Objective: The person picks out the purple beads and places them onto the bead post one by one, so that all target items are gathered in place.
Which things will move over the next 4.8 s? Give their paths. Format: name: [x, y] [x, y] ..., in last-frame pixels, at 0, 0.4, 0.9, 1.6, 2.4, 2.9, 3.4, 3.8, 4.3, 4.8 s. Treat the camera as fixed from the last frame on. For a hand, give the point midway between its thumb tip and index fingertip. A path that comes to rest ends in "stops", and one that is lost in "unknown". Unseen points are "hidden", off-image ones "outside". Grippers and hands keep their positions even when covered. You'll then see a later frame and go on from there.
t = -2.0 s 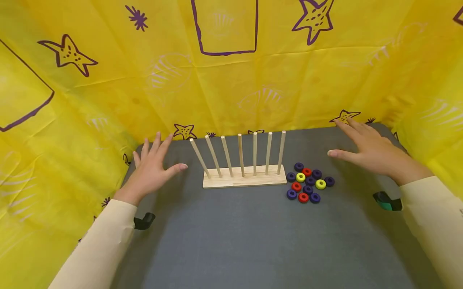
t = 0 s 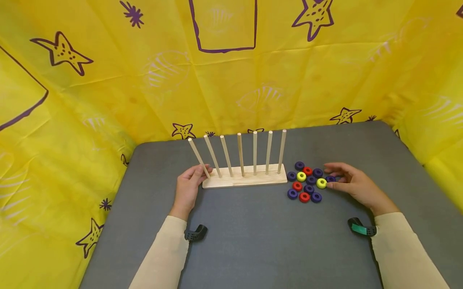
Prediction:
purple ring bead: [331, 180] [331, 179] [329, 178] [330, 173] [322, 163] [315, 150] [308, 144] [303, 140] [293, 135] [284, 133]
right hand: [326, 175] [326, 178] [327, 178] [329, 174] [320, 164] [314, 152] [307, 147] [301, 143] [291, 139] [281, 135]

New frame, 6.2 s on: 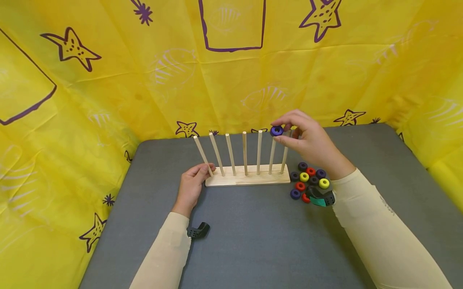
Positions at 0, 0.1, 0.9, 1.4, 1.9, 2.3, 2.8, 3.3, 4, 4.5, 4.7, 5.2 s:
purple ring bead: [276, 131] [276, 131] [276, 133] [269, 172] stops
right hand: [273, 132] [272, 132] [271, 133] [273, 130] [290, 117] [301, 116] [314, 126] [319, 137] [323, 151] [324, 157] [324, 160] [322, 168]

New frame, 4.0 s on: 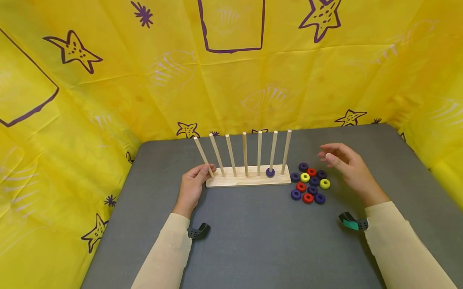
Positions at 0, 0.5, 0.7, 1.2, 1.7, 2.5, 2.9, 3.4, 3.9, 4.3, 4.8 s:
purple ring bead: [321, 174] [321, 174] [321, 174] [322, 173] [325, 171] [326, 170] [326, 168] [327, 167] [326, 166] [327, 164] [322, 161]
right hand: [323, 152] [324, 157] [325, 160] [322, 168] [322, 170] [323, 168] [325, 167] [325, 167] [323, 165] [323, 164] [319, 161]

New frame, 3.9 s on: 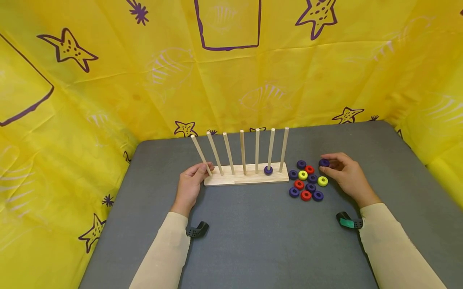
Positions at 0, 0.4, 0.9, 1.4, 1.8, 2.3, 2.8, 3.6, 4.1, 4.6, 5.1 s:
purple ring bead: [323, 163] [324, 161] [320, 159] [314, 152] [310, 146] [309, 137] [301, 132] [281, 129] [276, 128] [274, 129] [273, 132]
right hand: [321, 163] [321, 162] [316, 159] [310, 154] [307, 147] [306, 138] [298, 134] [277, 131] [272, 130] [270, 131] [267, 133]

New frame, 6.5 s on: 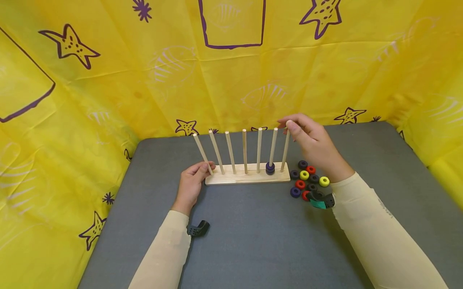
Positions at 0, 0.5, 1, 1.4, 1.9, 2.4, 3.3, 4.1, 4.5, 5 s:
right hand: [281, 123] [293, 123] [302, 128] [307, 135] [311, 140] [305, 151] [302, 161] [303, 162] [304, 159] [305, 158]

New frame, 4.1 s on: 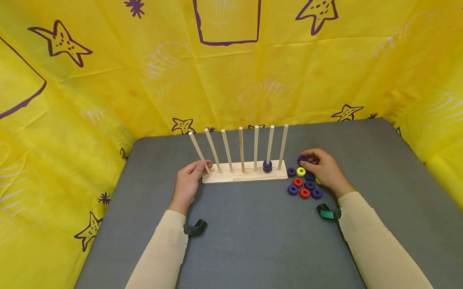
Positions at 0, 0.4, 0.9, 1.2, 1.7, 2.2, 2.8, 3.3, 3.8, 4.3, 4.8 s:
purple ring bead: [302, 159] [303, 157] [305, 155] [305, 153] [303, 151] [299, 147] [296, 137] [296, 129] [291, 125] [282, 125] [274, 125]
right hand: [301, 159] [302, 157] [302, 156] [302, 154] [300, 152] [297, 149] [293, 138] [293, 130] [289, 127] [278, 127] [271, 127]

